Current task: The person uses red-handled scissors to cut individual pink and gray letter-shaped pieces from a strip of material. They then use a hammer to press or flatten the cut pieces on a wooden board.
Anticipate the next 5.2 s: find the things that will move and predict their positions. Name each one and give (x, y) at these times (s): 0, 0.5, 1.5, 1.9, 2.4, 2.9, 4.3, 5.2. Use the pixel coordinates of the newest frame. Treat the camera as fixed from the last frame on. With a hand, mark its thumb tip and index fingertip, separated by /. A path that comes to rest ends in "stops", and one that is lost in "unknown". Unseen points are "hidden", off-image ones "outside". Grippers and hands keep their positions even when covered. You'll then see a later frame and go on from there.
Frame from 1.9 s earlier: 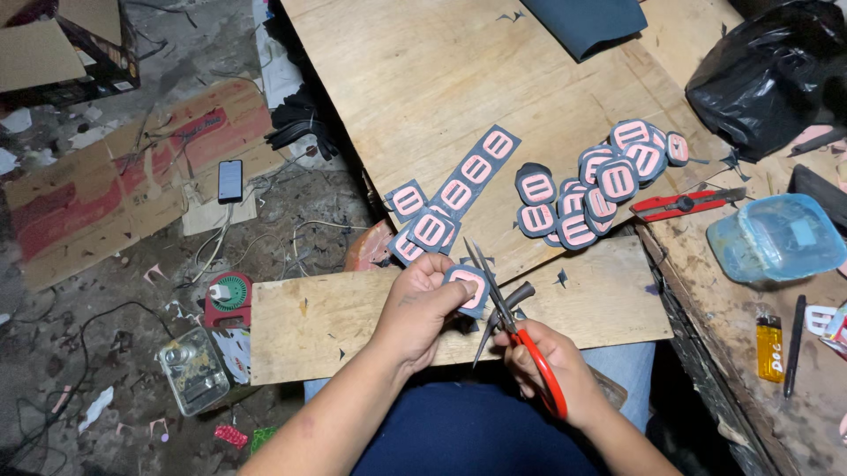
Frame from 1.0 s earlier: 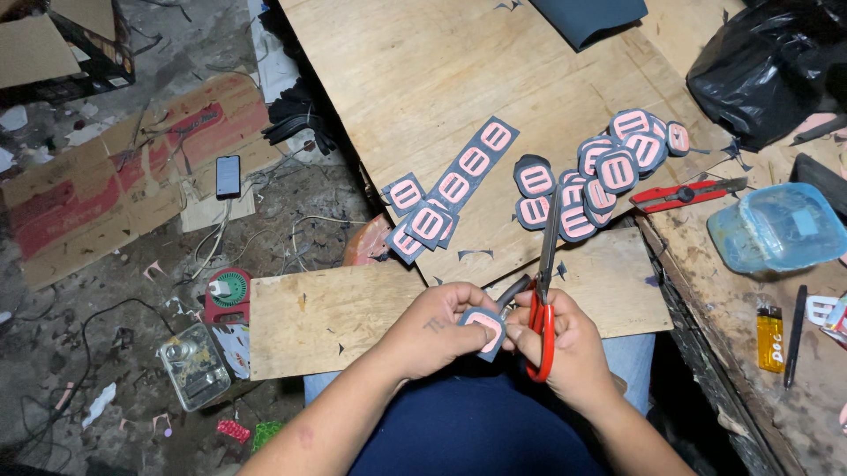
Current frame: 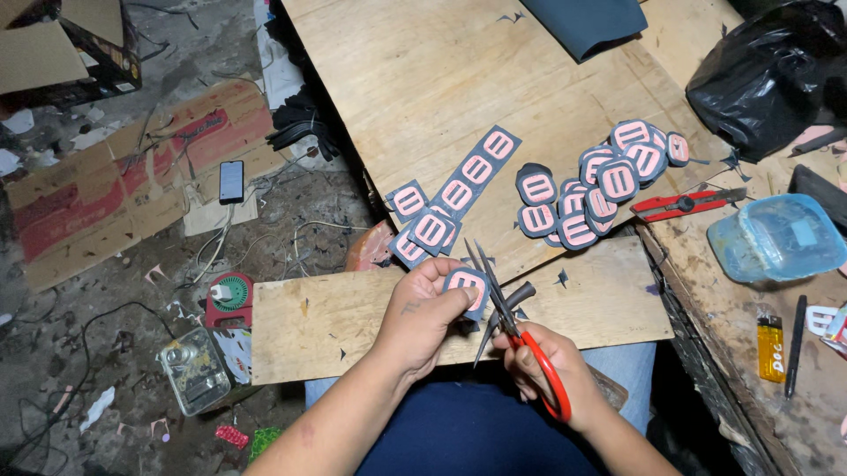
red-handled scissors: (510, 325) (517, 322) (506, 322) (508, 329) (503, 326) (578, 256) (503, 316) (503, 319)
pink and gray buckle piece: (464, 291) (456, 292) (469, 292) (458, 288) (467, 294) (518, 279) (564, 208) (564, 208)
pink and gray buckle piece: (430, 231) (430, 231) (430, 231) (430, 231) (430, 231) (430, 231) (464, 281) (465, 286)
left hand: (473, 290)/(471, 269) (467, 295)/(463, 270) (467, 287)/(457, 278) (459, 282)/(452, 262) (469, 286)/(459, 277) (484, 291)/(479, 271) (471, 285)/(478, 281) (473, 293)/(480, 290)
right hand: (520, 347)/(498, 347) (518, 348)/(508, 348) (509, 341)/(488, 338) (507, 350)/(497, 352) (505, 350)/(488, 341) (540, 286)/(551, 267) (504, 336)/(487, 331) (503, 345)/(485, 330)

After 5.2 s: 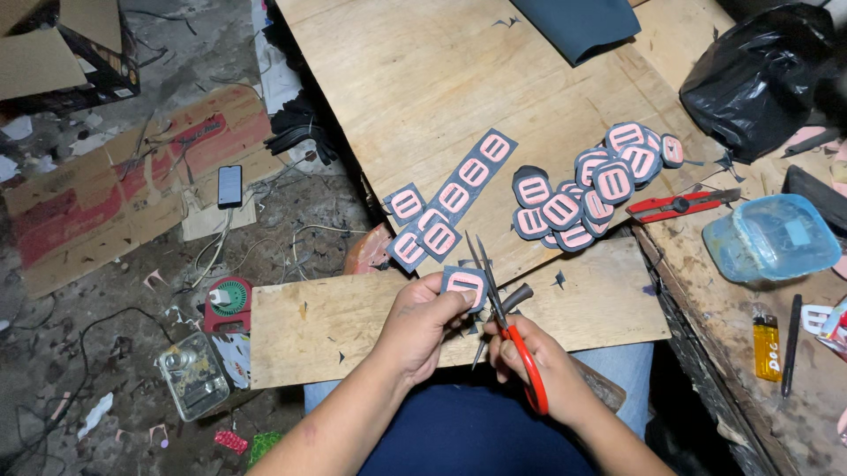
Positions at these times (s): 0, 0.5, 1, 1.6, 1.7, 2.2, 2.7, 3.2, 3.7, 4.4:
red-handled scissors: (502, 321) (506, 327) (503, 325) (505, 333) (505, 335) (505, 331) (510, 334) (511, 331) (621, 220) (503, 312)
pink and gray buckle piece: (463, 288) (456, 284) (463, 299) (456, 297) (453, 296) (463, 301) (459, 300) (455, 305) (558, 217) (559, 210)
pink and gray buckle piece: (439, 238) (439, 238) (439, 238) (439, 238) (439, 238) (439, 238) (439, 238) (439, 238) (440, 238) (457, 274)
left hand: (471, 296)/(478, 292) (457, 290)/(467, 291) (465, 301)/(475, 284) (454, 302)/(466, 301) (452, 302)/(465, 299) (465, 305)/(473, 287) (460, 304)/(471, 295) (456, 311)/(465, 296) (447, 257)/(437, 235) (463, 278)/(471, 267)
right hand: (502, 346)/(484, 331) (509, 351)/(498, 349) (503, 350)/(489, 339) (507, 358)/(496, 355) (508, 359)/(498, 357) (504, 355)/(490, 345) (513, 357)/(501, 356) (513, 357)/(507, 357) (583, 242)/(581, 234) (503, 335)/(489, 330)

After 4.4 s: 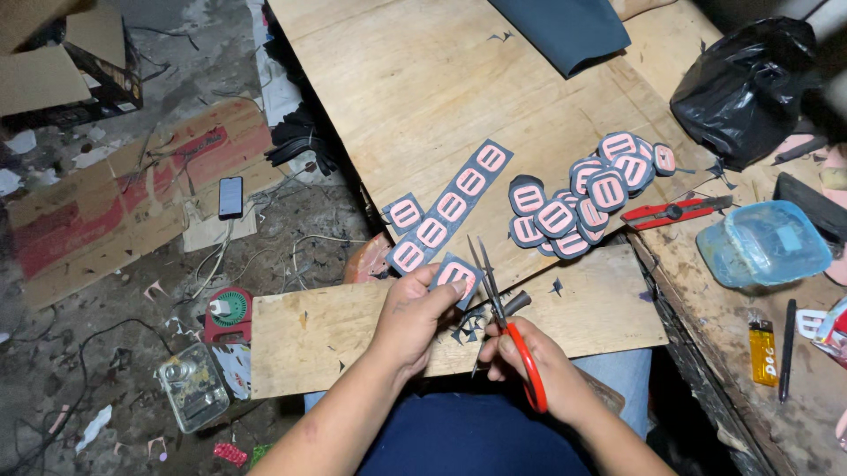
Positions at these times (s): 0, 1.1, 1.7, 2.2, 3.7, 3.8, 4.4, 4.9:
red-handled scissors: (502, 320) (504, 325) (502, 327) (504, 331) (508, 343) stops
pink and gray buckle piece: (455, 282) (461, 289) (459, 295) (461, 303) (457, 307) (457, 306) (461, 308) (464, 312)
left hand: (461, 285)/(469, 275) (470, 293)/(468, 278) (460, 300)/(469, 285) (463, 308)/(475, 302) (456, 312)/(470, 311) (453, 311)/(467, 310) (459, 314)/(471, 296) (463, 317)/(478, 304)
right hand: (502, 343)/(488, 338) (507, 345)/(488, 344) (504, 354)/(488, 345) (506, 354)/(490, 349) (510, 365)/(498, 363) stops

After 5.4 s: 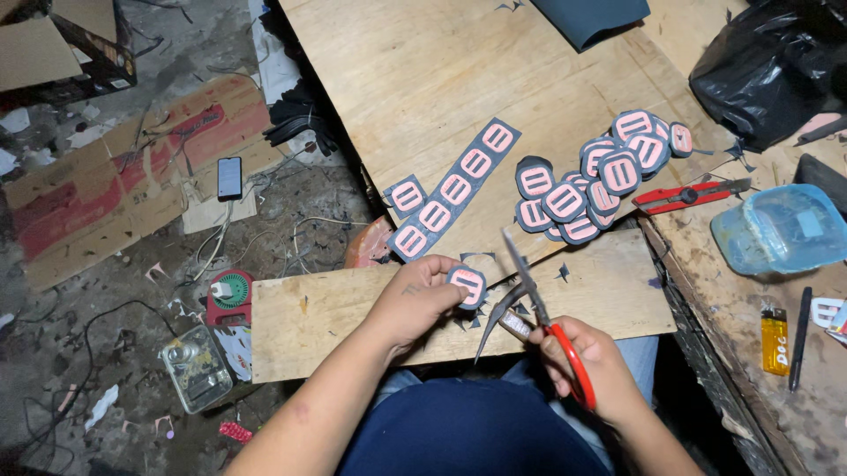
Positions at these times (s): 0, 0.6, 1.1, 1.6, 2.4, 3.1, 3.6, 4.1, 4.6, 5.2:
red-handled scissors: (544, 317) (542, 317) (509, 320) (497, 325) (480, 329) stops
pink and gray buckle piece: (464, 286) (558, 176) stops
gray strip of pink buckles: (455, 189) (455, 189) (453, 191) (465, 220) (470, 244) (469, 248) (464, 250) (464, 250) (463, 252) (474, 237)
left hand: (463, 292)/(467, 273) (530, 291)/(538, 300) (397, 233)/(380, 224) (425, 272)/(427, 250) (423, 303)/(419, 275) (424, 308)/(419, 284) (425, 309)/(422, 282) (420, 311)/(417, 286) stops
right hand: (544, 337)/(531, 342) (573, 328)/(514, 349) (541, 339)/(495, 360) (509, 352)/(496, 360) (481, 347)/(495, 366) (483, 352)/(496, 369) (491, 376)/(492, 375) (485, 350)/(485, 366) (485, 349)/(482, 364) (486, 354)/(501, 368)

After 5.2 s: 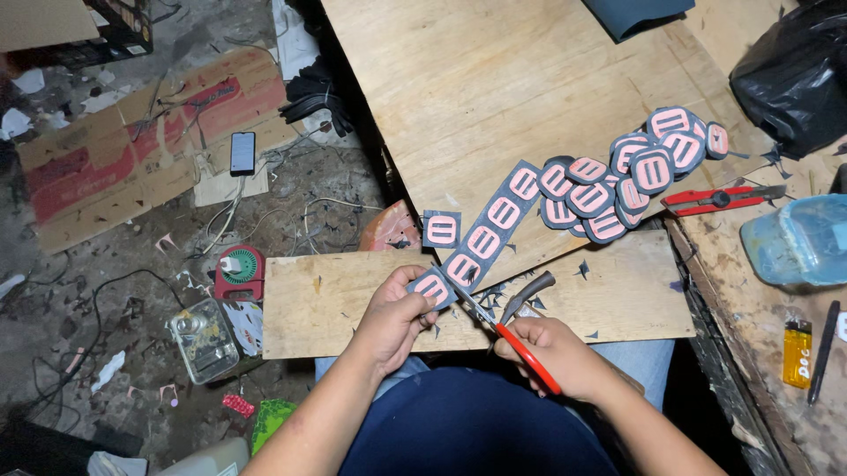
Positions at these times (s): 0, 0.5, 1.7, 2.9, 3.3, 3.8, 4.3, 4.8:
red-handled scissors: (492, 321) (513, 321) (523, 326) (505, 317) (510, 322) (515, 323) (510, 329) (517, 328)
pink and gray buckle piece: (431, 290) (432, 275) (454, 298) (465, 285) stops
left hand: (432, 300)/(433, 276) (431, 281)/(432, 259) (452, 300)/(452, 279) (472, 285)/(479, 286) (469, 287)/(480, 284) (466, 291)/(472, 278) (468, 299)/(481, 292) (464, 296)/(468, 277)
right hand: (497, 346)/(512, 361) (517, 347)/(505, 347) (525, 356)/(513, 351) (506, 346)/(491, 336) (514, 349)/(501, 344) (519, 350)/(502, 341) (514, 354)/(500, 349) (517, 350)/(508, 349)

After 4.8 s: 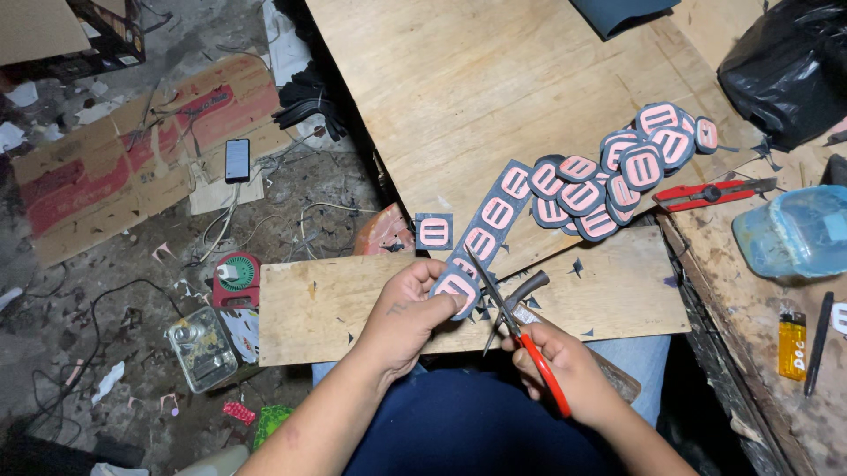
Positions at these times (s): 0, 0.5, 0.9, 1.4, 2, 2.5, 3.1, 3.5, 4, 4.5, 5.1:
red-handled scissors: (513, 328) (511, 330) (517, 331) (577, 251) (466, 316) (484, 313) (537, 279) (541, 280) (535, 295) (533, 304) (494, 314)
pink and gray buckle piece: (455, 292) (464, 300) (453, 296) (529, 289) (578, 195) stops
pink and gray buckle piece: (433, 231) (433, 231) (433, 231) (433, 231) (433, 231) (435, 231) (495, 309) (496, 313) (459, 296) (478, 314) (454, 285)
left hand: (458, 298)/(462, 279) (467, 303)/(474, 285) (457, 301)/(469, 294) (488, 341)/(483, 306) (453, 274)/(466, 280) (430, 247)/(431, 249) (478, 312)/(476, 300) (441, 279)/(438, 308) (454, 283)/(461, 287) (483, 322)/(474, 306) (460, 287)/(463, 273)
right hand: (514, 350)/(504, 349) (515, 351)/(500, 351) (523, 358)/(513, 360) (545, 285)/(551, 270) (500, 324)/(474, 358) (512, 325)/(486, 353) (501, 323)/(510, 296) (503, 324)/(511, 301) (500, 338)/(509, 304) (504, 329)/(519, 301) (488, 340)/(479, 328)

